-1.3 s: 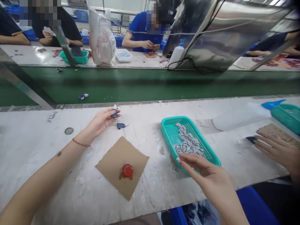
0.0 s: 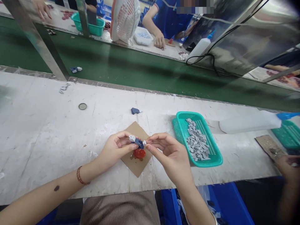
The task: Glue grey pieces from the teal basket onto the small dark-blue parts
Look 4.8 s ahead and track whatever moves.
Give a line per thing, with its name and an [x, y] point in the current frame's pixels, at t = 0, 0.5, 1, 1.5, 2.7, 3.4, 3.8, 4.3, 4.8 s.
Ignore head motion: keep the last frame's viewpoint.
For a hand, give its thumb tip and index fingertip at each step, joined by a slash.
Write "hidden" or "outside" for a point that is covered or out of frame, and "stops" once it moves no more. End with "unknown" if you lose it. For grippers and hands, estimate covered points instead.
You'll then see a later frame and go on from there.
small dark-blue part with grey tip: [137, 142] [136, 142] [139, 143] [123, 107] [106, 74] stops
small dark-blue part: [135, 111] [135, 111] [135, 111] [135, 111] [135, 114] [127, 130] [129, 132] [131, 135] [137, 140]
small grey piece: hidden hidden hidden hidden [189, 139] [156, 150] [141, 152] [141, 152] [142, 142]
left hand: [139, 145]/[136, 141] [139, 145]/[137, 141] [141, 147]/[140, 138] [129, 108]/[121, 104] [137, 110]/[141, 113] [132, 131]/[131, 128] [132, 135]/[133, 130] [134, 138]/[134, 134] [138, 144]/[135, 138]
right hand: [147, 144]/[150, 139] [142, 145]/[142, 142] [144, 150]/[141, 146] [190, 138]/[183, 137] [192, 143]/[188, 141] [158, 150]/[154, 148] [142, 152]/[140, 155] [142, 152]/[141, 154] [141, 143]/[142, 140]

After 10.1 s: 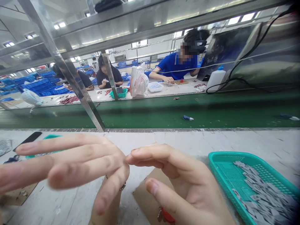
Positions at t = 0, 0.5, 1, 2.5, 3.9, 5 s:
small dark-blue part with grey tip: [187, 118] [187, 118] [187, 118] [174, 163] [143, 180] [146, 187]
small grey piece: hidden hidden hidden hidden [165, 213] [157, 188]
right hand: [146, 177]/[132, 159] [146, 173]/[130, 162] [180, 179]/[164, 166] [206, 206]/[198, 202] [172, 217]/[163, 214] [158, 190]/[157, 186]

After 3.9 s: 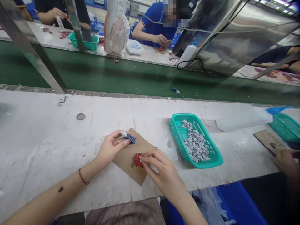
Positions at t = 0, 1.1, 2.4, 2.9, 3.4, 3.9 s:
small dark-blue part with grey tip: [129, 137] [131, 144] [117, 90] [125, 81] stops
small dark-blue part with grey tip: [176, 91] [176, 91] [176, 91] [176, 91] [175, 81] [174, 110]
small grey piece: [140, 159] [137, 143] hidden hidden hidden hidden
left hand: [131, 139]/[131, 135] [133, 147]/[134, 143] [114, 95]/[112, 91] [130, 85]/[130, 83] [146, 84]/[143, 83] [135, 110]/[132, 110]
right hand: [144, 160]/[139, 160] [138, 144]/[137, 141] [191, 127]/[185, 124] [192, 128]/[186, 129] [191, 133]/[183, 134] [188, 134]/[184, 137]

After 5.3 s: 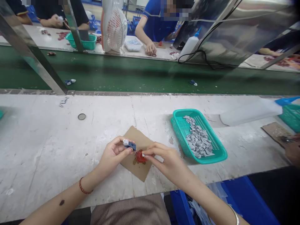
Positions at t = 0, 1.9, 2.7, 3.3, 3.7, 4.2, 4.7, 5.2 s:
small dark-blue part with grey tip: [130, 145] [110, 124] [98, 95] [92, 89] [88, 86] stops
small dark-blue part with grey tip: [194, 83] [194, 83] [194, 83] [194, 83] [190, 73] [197, 75] [160, 124] [141, 139]
left hand: [133, 147]/[132, 145] [125, 138]/[122, 128] [113, 97]/[108, 93] [132, 82]/[130, 76] [164, 85]/[164, 80] [159, 85]/[156, 84] [141, 126]/[136, 123] [138, 141]/[134, 137]

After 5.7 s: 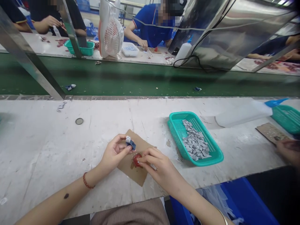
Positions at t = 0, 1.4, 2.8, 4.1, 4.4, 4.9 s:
small dark-blue part with grey tip: [131, 143] [132, 146] [109, 129] [94, 89] stops
small dark-blue part with grey tip: [198, 89] [198, 89] [198, 89] [144, 91] [135, 91] [105, 121]
small grey piece: [138, 161] [136, 145] hidden hidden hidden hidden
small grey piece: hidden hidden hidden [188, 136] [188, 136] [156, 152]
left hand: [133, 146]/[130, 141] [134, 149]/[129, 143] [123, 128]/[117, 125] [168, 90]/[167, 86] [161, 86]/[159, 87] [127, 122]/[124, 120]
right hand: [141, 159]/[137, 164] [137, 145]/[136, 142] [186, 134]/[178, 131] [190, 140]/[188, 141] [191, 138]/[187, 138] [159, 152]/[152, 151]

